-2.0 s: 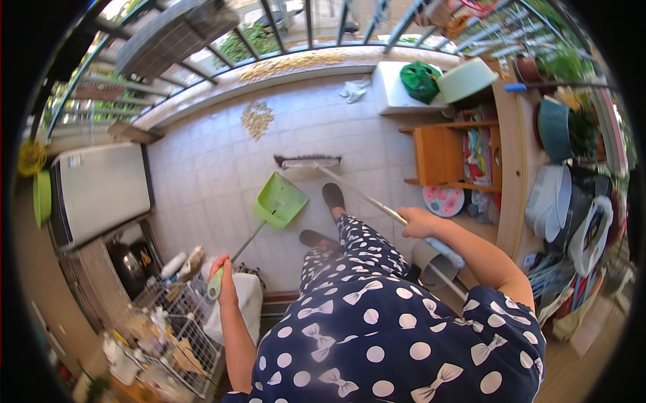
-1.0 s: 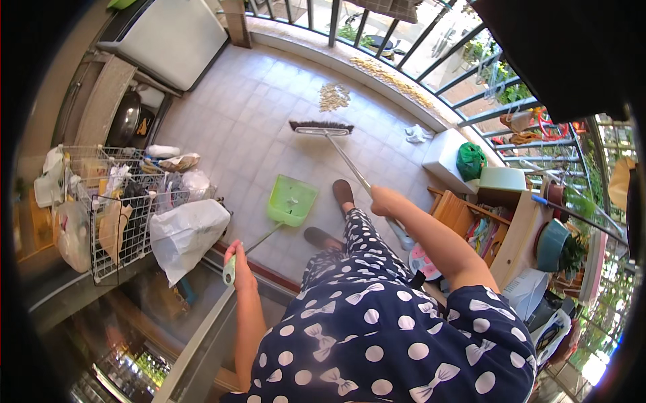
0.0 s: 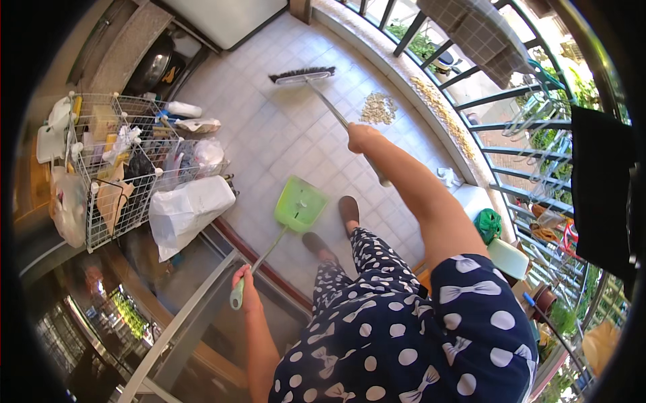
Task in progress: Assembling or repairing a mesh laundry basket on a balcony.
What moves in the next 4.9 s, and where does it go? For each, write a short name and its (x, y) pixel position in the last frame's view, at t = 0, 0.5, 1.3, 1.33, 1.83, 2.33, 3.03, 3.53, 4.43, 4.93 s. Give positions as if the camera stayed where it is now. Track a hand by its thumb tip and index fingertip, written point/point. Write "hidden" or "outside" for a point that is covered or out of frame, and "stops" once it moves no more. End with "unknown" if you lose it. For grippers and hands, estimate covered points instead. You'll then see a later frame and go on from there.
long-handled broom with dark bristles: (305, 78) (299, 177) (281, 184) (280, 194) (282, 134) (284, 198) (284, 170) (273, 215) (278, 209) (276, 239)
green long-handled dustpan: (300, 205) (299, 206) (301, 215) (301, 217) (301, 214) (300, 220) (292, 229) (289, 236) (284, 247) (283, 253)
left hand: (247, 270)/(246, 266) (241, 266)/(240, 264) (259, 297)/(259, 294) (259, 297)/(258, 294) (258, 299)/(257, 296) (264, 298)/(257, 290) (252, 318)/(249, 311) (251, 313)/(248, 306) (248, 327)/(245, 321) (249, 332)/(245, 326)
right hand: (356, 143)/(355, 133) (371, 234)/(371, 227) (344, 239)/(342, 230) (348, 243)/(344, 233) (355, 225)/(354, 208) (373, 290)/(365, 273) (358, 277)/(358, 256) (355, 284)/(350, 273) (362, 286)/(359, 276) (334, 298)/(334, 294)

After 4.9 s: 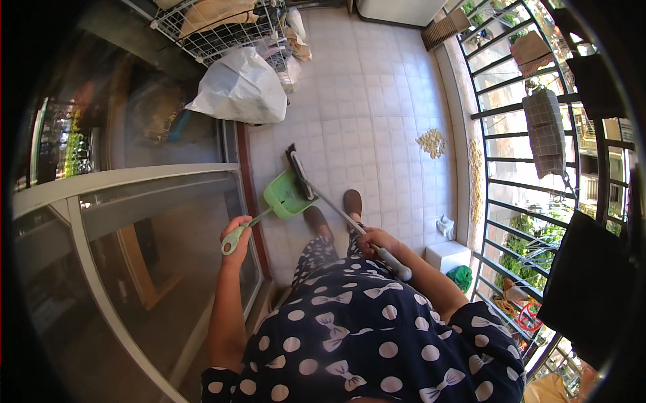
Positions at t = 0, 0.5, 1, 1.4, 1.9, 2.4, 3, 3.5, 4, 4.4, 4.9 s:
long-handled broom with dark bristles: (302, 175) (308, 162) (289, 138) (315, 99) (287, 109) (277, 123) stops
green long-handled dustpan: (288, 195) (284, 197) (275, 174) (271, 148) stops
sliding mesh screen door: (146, 262) (146, 262) (146, 262) (146, 262) (146, 262) (146, 262) (164, 297) (114, 239) (146, 62) (212, 73) (276, 231)
left hand: (247, 231)/(248, 222) (235, 242)/(235, 233) (211, 194)/(211, 184) (208, 136)/(207, 130) (280, 206)/(273, 199) (264, 320)/(262, 318) (217, 375)/(219, 380) (202, 355)/(200, 353) (203, 315)/(197, 308) (210, 319)/(211, 316) (169, 313)/(171, 312)
right hand: (363, 242)/(364, 240) (346, 237)/(347, 236) (331, 181)/(336, 190) (274, 88)/(270, 101) (257, 27)/(253, 42) (262, 162)/(263, 165) (210, 329)/(213, 326) (230, 350)/(225, 349) (198, 246)/(195, 238) (192, 228)/(193, 219) (199, 234)/(205, 228)

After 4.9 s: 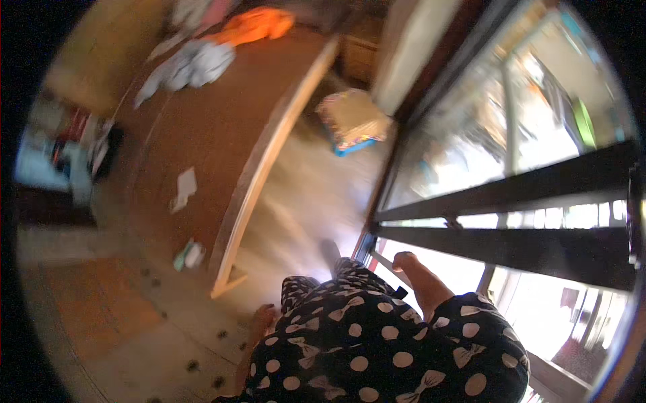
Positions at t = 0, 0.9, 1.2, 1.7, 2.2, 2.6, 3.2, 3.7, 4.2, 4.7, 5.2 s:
sliding mesh screen door: (490, 297) (430, 358) (406, 384) (384, 354) stops
cream curtain: outside outside outside outside (249, 393) (241, 380) (250, 346) (257, 346) (272, 402) stops
spray can with blue cap: hidden hidden hidden hidden hidden (311, 344) (311, 344) (304, 347) (317, 339) (315, 297) (316, 313)
left hand: (271, 319)/(272, 318) (285, 237)/(290, 236) (265, 267)/(269, 266) (248, 276)/(256, 277) (260, 277)/(267, 279) (261, 275)/(267, 278) (262, 276)/(267, 279) (262, 276)/(266, 278) (264, 278)/(268, 280) (283, 278)/(302, 273) (295, 296)/(309, 293)
right hand: (397, 269)/(397, 266) (350, 361)/(350, 363) (348, 366)/(353, 367) (297, 346)/(303, 348) (287, 348)/(288, 352) (265, 343)/(266, 348) (280, 355)/(283, 362) (285, 357)/(287, 364) (298, 342)/(303, 349) (298, 297)/(309, 301) (305, 306)/(320, 320)

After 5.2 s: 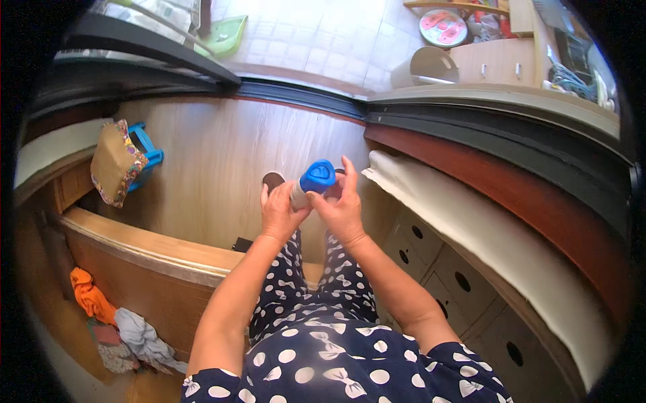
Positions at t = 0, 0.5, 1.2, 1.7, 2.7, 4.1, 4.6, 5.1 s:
sliding mesh screen door: (338, 40) (338, 40) (338, 40) (338, 40) outside hidden hidden outside
spray can with blue cap: (311, 183) (316, 197) (310, 195) (378, 248) (419, 253) (457, 72) (409, 86) (396, 29)
left hand: (307, 205)/(296, 183) (315, 227)/(299, 192) (315, 227)/(295, 202) (287, 250)/(273, 223) unknown
right hand: (310, 197)/(338, 163) (311, 207)/(321, 165) (297, 197)/(330, 153) (390, 194)/(387, 151) (404, 183)/(434, 172) (451, 43)/(470, 44) (394, 61)/(406, 42) (386, 40)/(384, 27)

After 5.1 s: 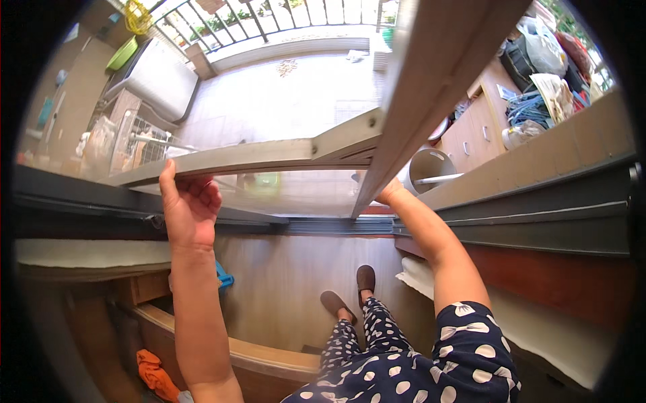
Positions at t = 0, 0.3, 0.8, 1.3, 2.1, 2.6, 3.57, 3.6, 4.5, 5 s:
sliding mesh screen door: (252, 158) (258, 155) (259, 148) (263, 141) (318, 118) (312, 155) stops
spray can with blue cap: (361, 179) (335, 169) (351, 178) (368, 187) (377, 297) (374, 302) (346, 315) (346, 316) (383, 278) (427, 264)
left hand: (170, 161)/(196, 167) (168, 164)/(194, 169) (167, 164)/(192, 167) (167, 163)/(192, 168) (240, 149)/(261, 150) (274, 248)/(289, 234) (307, 362)/(310, 359) (307, 361)/(310, 358) (331, 350)/(331, 348) (337, 343)/(338, 341)
right hand: (362, 185)/(359, 174) (344, 175)/(342, 167) (340, 165)/(340, 156) (356, 179)/(358, 169) (366, 276)/(375, 260) (365, 283)/(373, 269) (322, 316)/(317, 306) (325, 316)/(320, 306) (378, 280)/(391, 266) (424, 263)/(437, 258)

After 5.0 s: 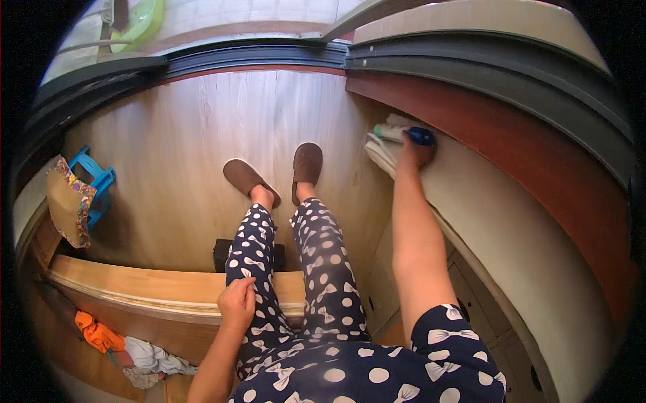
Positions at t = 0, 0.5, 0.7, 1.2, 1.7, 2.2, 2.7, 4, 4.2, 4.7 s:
cream curtain: (505, 232) (497, 228) (499, 224) (506, 237) (496, 242) (496, 242) (496, 242) hidden hidden hidden
right hand: (398, 131)/(420, 130) (396, 135)/(408, 139) (389, 142)/(402, 144) (387, 146)/(403, 148) (269, 192)/(280, 160) unknown

